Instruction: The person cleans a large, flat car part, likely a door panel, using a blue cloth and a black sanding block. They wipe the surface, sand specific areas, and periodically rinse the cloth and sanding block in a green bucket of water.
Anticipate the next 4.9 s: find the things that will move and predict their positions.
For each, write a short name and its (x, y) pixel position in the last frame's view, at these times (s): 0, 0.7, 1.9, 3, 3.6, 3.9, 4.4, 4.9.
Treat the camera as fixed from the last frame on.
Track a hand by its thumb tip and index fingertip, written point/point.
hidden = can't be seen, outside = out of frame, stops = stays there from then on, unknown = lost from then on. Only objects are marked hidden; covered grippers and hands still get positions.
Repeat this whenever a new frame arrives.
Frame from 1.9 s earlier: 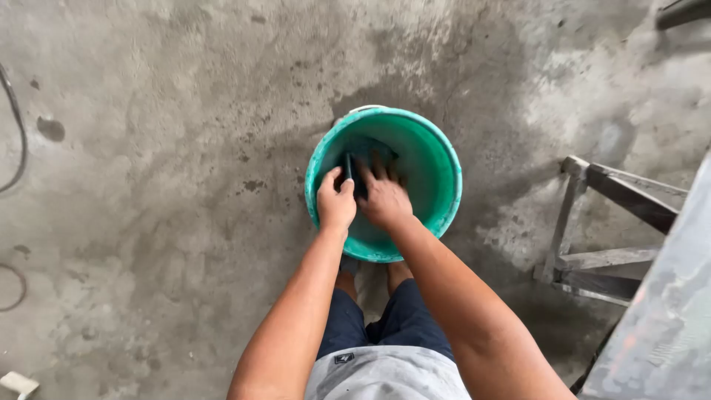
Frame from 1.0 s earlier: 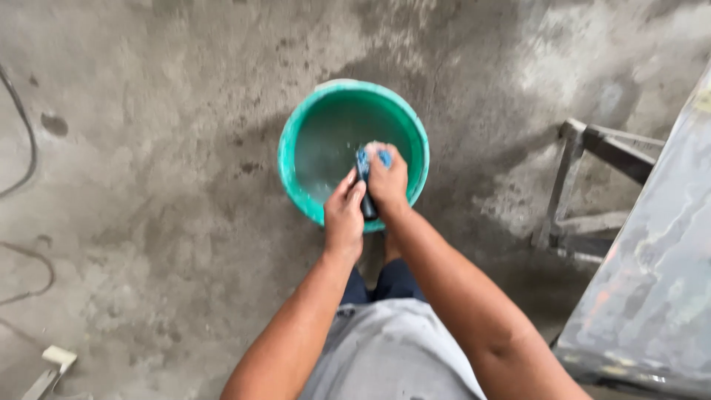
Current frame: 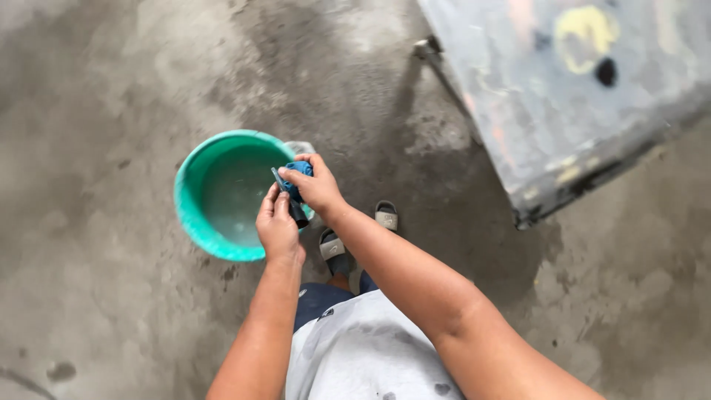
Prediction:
blue cloth: (297, 176) (533, 215) (685, 83) (690, 50) outside outside outside outside
black sanding block: (290, 198) (509, 207) (710, 183) outside outside outside outside outside
left hand: (283, 194)/(281, 180) (513, 202)/(513, 193) (661, 135)/(658, 97) (693, 69)/(676, 42) outside outside outside outside
right hand: (284, 171)/(294, 160) (576, 200)/(557, 212) outside/(705, 177) outside outside outside outside outside

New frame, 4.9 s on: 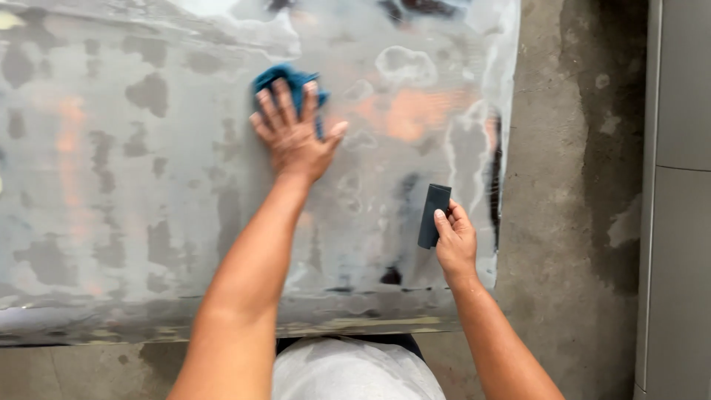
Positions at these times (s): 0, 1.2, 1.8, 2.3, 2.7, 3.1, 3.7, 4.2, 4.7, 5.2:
blue cloth: (289, 94) (435, 218) (332, 275) (318, 299) (318, 299) (318, 299) (331, 283) (437, 280) (477, 188) (448, 305)
black sanding block: (434, 216) (471, 217) (384, 271) (289, 343) (290, 365) (300, 367) (253, 352) (307, 335) (417, 305) (422, 329)
left hand: (345, 127)/(310, 84) (440, 272)/(447, 228) (357, 322)/(345, 264) (283, 393)/(274, 357) outside/(280, 379) outside/(289, 392) (262, 364)/(251, 347) (314, 346)/(307, 324) (429, 314)/(413, 296) (435, 334)/(419, 322)
right hand: (438, 211)/(437, 198) (477, 213)/(475, 197) (390, 268)/(390, 253) (306, 326)/(306, 313) (302, 354)/(311, 319) (315, 346)/(324, 323) (302, 310)/(317, 274) (419, 306)/(421, 278) (475, 223)/(458, 196) (476, 354)/(445, 330)

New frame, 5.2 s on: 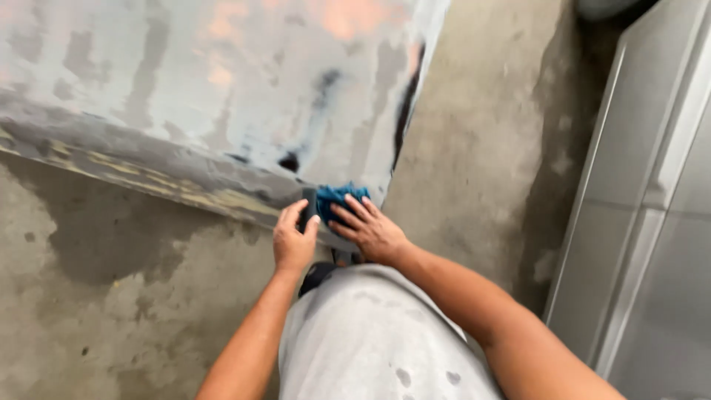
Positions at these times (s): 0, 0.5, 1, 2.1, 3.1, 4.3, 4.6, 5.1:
blue cloth: (342, 204) (351, 189) (400, 68) outside outside outside outside outside
black sanding block: (308, 209) (314, 187) (363, 129) outside outside outside outside outside
left hand: (318, 217)/(308, 202) (322, 194)/(310, 177) (376, 132)/(363, 114) outside outside outside outside outside
right hand: (353, 254)/(331, 224) (369, 218)/(341, 197) (425, 91)/(393, 81) outside outside outside outside outside

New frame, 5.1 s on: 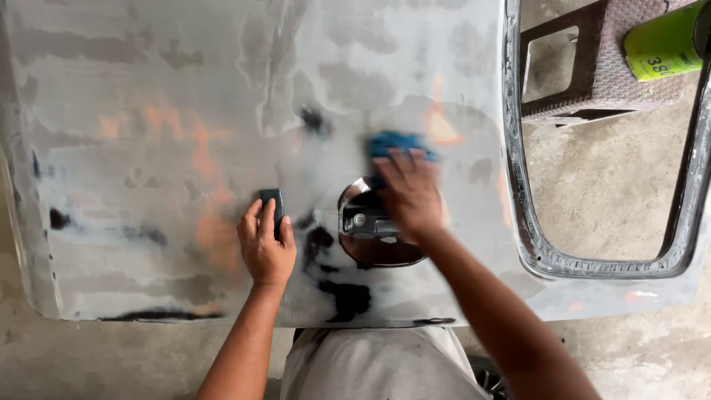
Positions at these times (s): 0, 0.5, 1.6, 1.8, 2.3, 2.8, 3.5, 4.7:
blue cloth: (401, 156) (380, 64) (489, 123) stops
black sanding block: (271, 210) (270, 210) (363, 123) (312, 90) (336, 71) (285, 60) (376, 86) (363, 161)
left hand: (286, 219)/(272, 202) (284, 217)/(270, 201) (354, 147)/(366, 120) (322, 118)/(317, 86) (344, 102)/(342, 70) (305, 88)/(292, 60) (377, 104)/(371, 80) (358, 187)/(365, 160)
right hand: (383, 194)/(381, 159) (349, 100)/(361, 59) (463, 143)/(486, 113) stops

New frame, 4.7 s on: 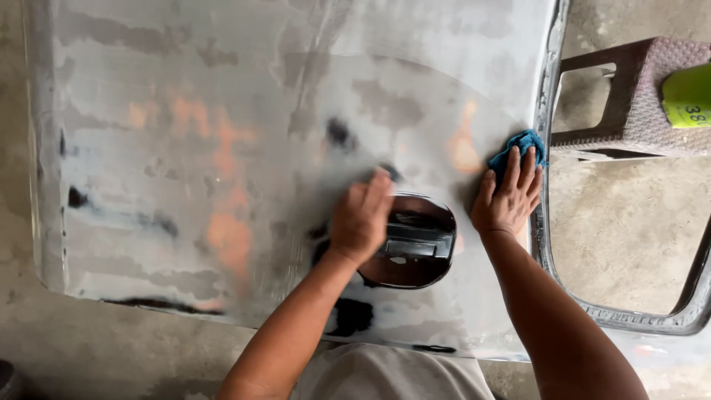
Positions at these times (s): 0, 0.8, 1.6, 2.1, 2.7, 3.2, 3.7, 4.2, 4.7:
blue cloth: (518, 156) (469, 100) (517, 259) (510, 326) (547, 334) (578, 343) stops
black sanding block: (386, 179) (292, 249) (303, 226) (403, 167) (478, 276) (484, 271) (504, 254) (440, 308) (334, 312)
left hand: (377, 204)/(387, 179) (296, 271)/(292, 249) (306, 247)/(306, 226) (396, 190)/(405, 164) (465, 296)/(481, 278) (474, 288)/(487, 269) (496, 277)/(509, 255) (434, 329)/(441, 307) (349, 327)/(349, 305)
right hand: (490, 173)/(517, 146) (437, 124)/(458, 89) (489, 278)/(508, 253) (478, 334)/(501, 314) (523, 355)/(534, 328) (555, 364)/(563, 337) (555, 363)/(563, 335) (554, 362)/(562, 336) (547, 353)/(564, 330)

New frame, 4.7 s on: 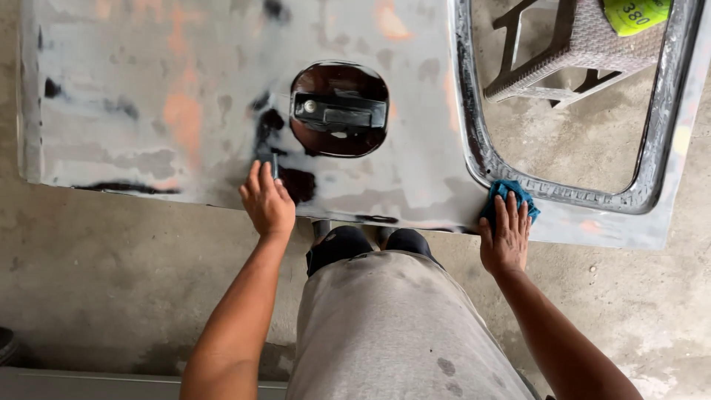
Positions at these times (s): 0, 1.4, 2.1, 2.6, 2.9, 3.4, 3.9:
blue cloth: (510, 204) (436, 196) (371, 184) (302, 168) (227, 162) (231, 162) (343, 174)
black sanding block: (269, 169) (183, 177) (232, 174) (283, 177) (317, 169) (373, 183) (400, 192)
left hand: (285, 187)/(283, 163) (194, 191)/(184, 170) (234, 196)/(234, 173) (285, 165)/(296, 147) (249, 187)/(217, 143) (247, 187)/(231, 161) (346, 205)/(350, 174)
right hand: (483, 220)/(498, 196) (400, 197)/(429, 180) (355, 211)/(359, 186) (289, 185)/(309, 154) (286, 183)/(309, 173) (371, 206)/(371, 194) (401, 214)/(397, 196)

